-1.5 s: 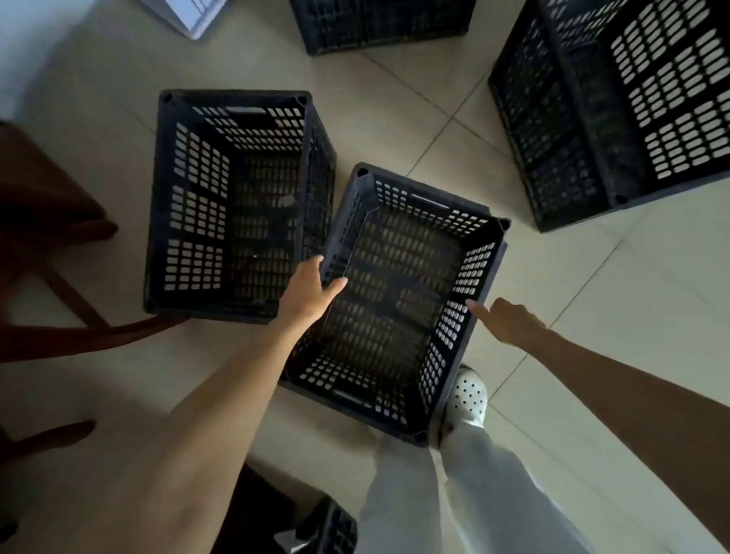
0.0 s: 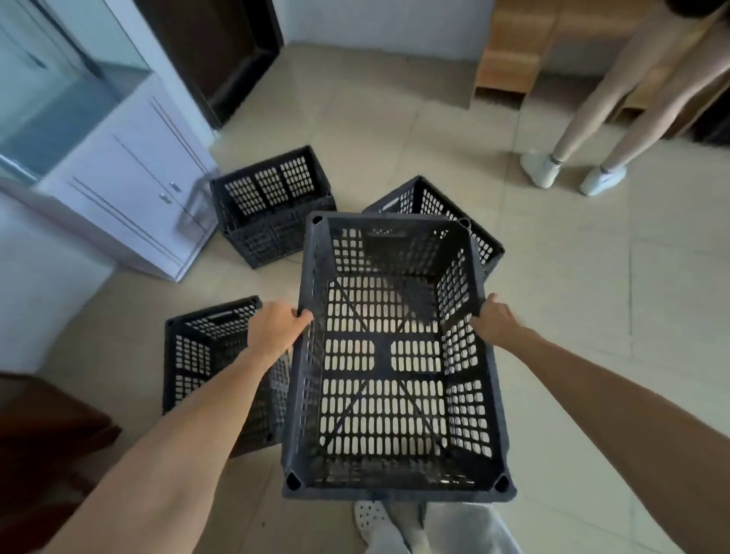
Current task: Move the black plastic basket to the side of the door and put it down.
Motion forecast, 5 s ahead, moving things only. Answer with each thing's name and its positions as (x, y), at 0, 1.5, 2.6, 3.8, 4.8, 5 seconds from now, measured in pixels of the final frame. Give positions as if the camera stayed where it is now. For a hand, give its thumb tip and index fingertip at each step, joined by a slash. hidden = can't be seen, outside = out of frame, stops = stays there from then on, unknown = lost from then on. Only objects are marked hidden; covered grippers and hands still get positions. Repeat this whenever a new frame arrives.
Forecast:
black plastic basket: (390, 354) (549, 124) (439, 49) outside (346, 3) (344, 21)
left hand: (308, 310)/(296, 333) (516, 38)/(502, 52) outside outside outside (323, 2)/(321, 10)
right hand: (478, 316)/(492, 304) (667, 33)/(667, 43) outside outside outside outside

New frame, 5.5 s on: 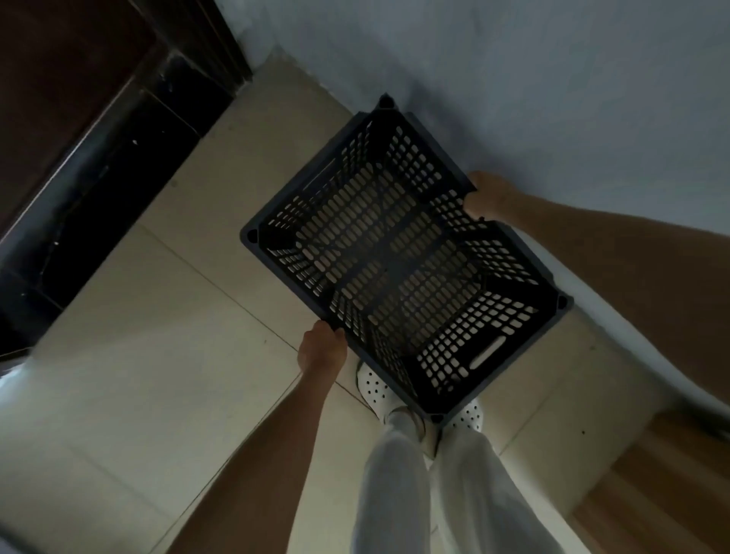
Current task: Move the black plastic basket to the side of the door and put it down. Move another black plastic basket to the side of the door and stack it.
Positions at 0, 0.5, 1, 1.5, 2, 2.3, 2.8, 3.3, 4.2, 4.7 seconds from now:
black plastic basket: (399, 263) (400, 281) (402, 275) stops
left hand: (337, 327)/(325, 333) (349, 346)/(341, 351) (354, 332)/(352, 323) outside unknown
right hand: (470, 203)/(466, 187) (463, 219)/(460, 198) (476, 234)/(460, 200) unknown

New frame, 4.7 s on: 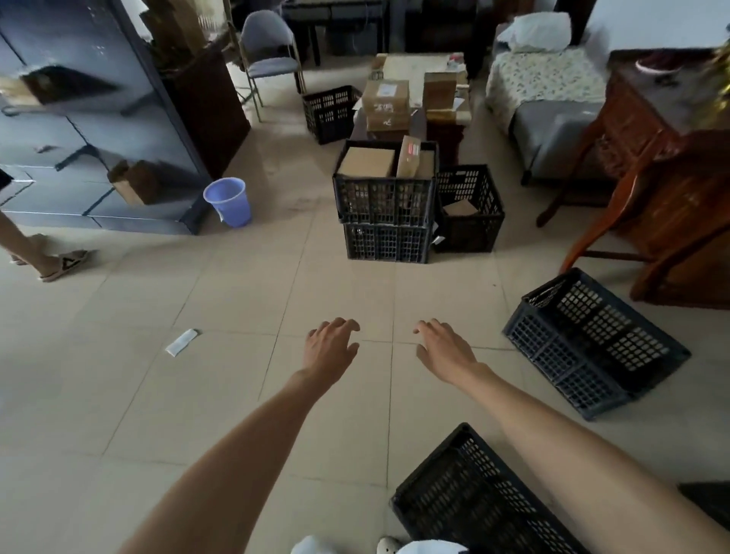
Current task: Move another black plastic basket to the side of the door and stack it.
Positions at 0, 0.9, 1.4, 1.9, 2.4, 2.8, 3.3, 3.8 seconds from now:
black plastic basket with a white scrap on its base: (593, 340) (593, 340) (593, 340) (593, 340) (593, 340) (593, 340) (583, 334) (608, 319)
left hand: (356, 340)/(357, 325) (451, 229)/(459, 228) (578, 206)/(583, 205) (673, 203)/(669, 205) (673, 261)/(680, 266) (629, 294)/(644, 298) (617, 309)/(610, 308) (656, 291)/(660, 288)
right hand: (421, 341)/(416, 327) (492, 275)/(501, 274) (620, 264)/(624, 269) (681, 283)/(686, 294) (669, 315)/(672, 329) (601, 340)/(594, 351) (582, 346)/(570, 359) (601, 339)/(590, 352)

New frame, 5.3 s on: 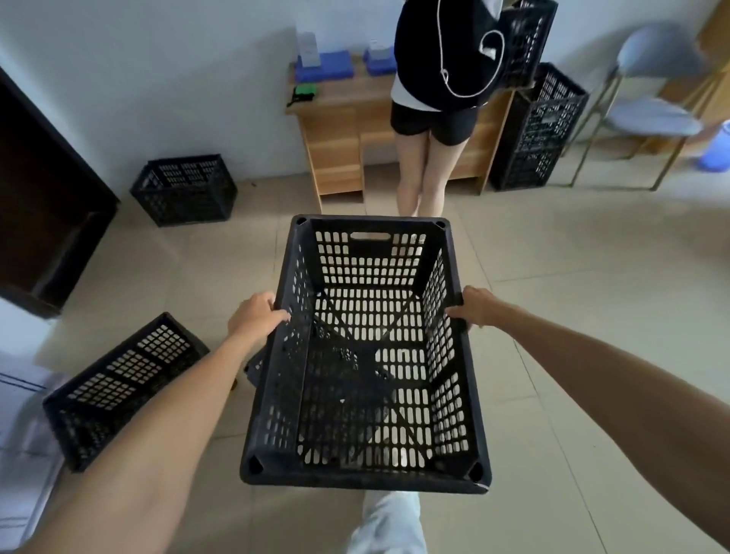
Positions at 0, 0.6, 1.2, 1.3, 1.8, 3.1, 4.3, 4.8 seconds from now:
black plastic basket with a white scrap on its base: (367, 352) (362, 253) (318, 200) (307, 195) (234, 164) (145, 109) (156, 140) (160, 142)
left hand: (288, 316)/(278, 317) (298, 233)/(295, 230) (267, 199)/(258, 202) (257, 197)/(248, 203) (177, 160)/(168, 167) (102, 112)/(97, 119) (136, 143)/(134, 148) (138, 144)/(135, 149)
right hand: (449, 310)/(463, 318) (411, 201)/(419, 206) (335, 148)/(339, 152) (318, 142)/(325, 146) (235, 110)/(244, 117) (147, 70)/(153, 71) (149, 112)/(146, 114) (157, 114)/(154, 116)

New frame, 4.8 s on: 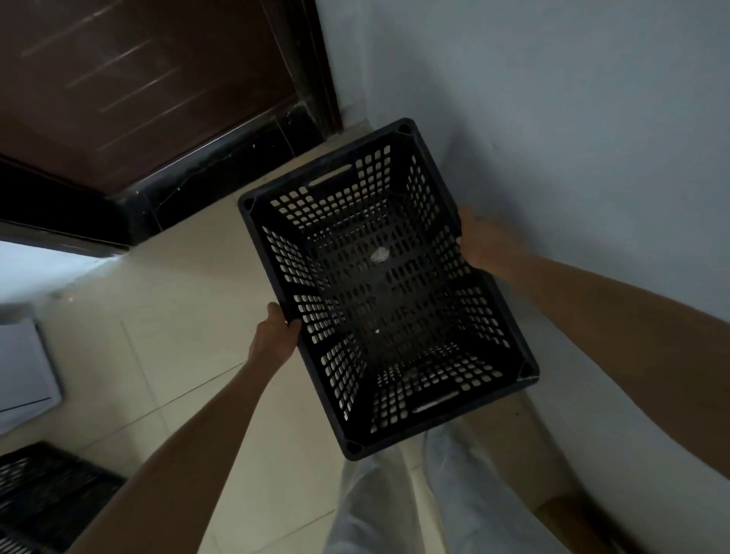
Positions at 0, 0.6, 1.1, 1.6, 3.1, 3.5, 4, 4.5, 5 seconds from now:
left hand: (296, 321)/(282, 321) (372, 411)/(374, 370) (416, 437)/(412, 392) (420, 436)/(418, 389) (293, 272)/(311, 251) (291, 259)/(311, 229) (327, 186)/(334, 134) (340, 179)/(345, 137) (336, 186)/(345, 139)
right hand: (463, 235)/(463, 214) (424, 379)/(431, 351) (425, 411)/(435, 378) (424, 408)/(433, 370) (281, 300)/(304, 275) (274, 293)/(310, 266) (361, 176)/(369, 122) (354, 167)/(352, 118) (348, 155)/(359, 105)

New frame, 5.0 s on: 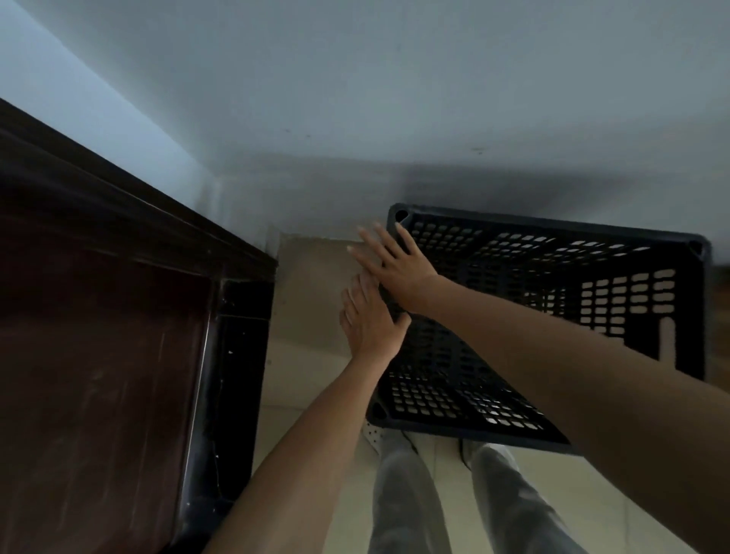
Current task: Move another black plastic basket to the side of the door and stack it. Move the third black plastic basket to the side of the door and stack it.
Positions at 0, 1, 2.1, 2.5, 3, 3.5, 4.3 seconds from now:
left hand: (405, 312)/(363, 272) outside unknown
right hand: (384, 281)/(353, 240) outside unknown

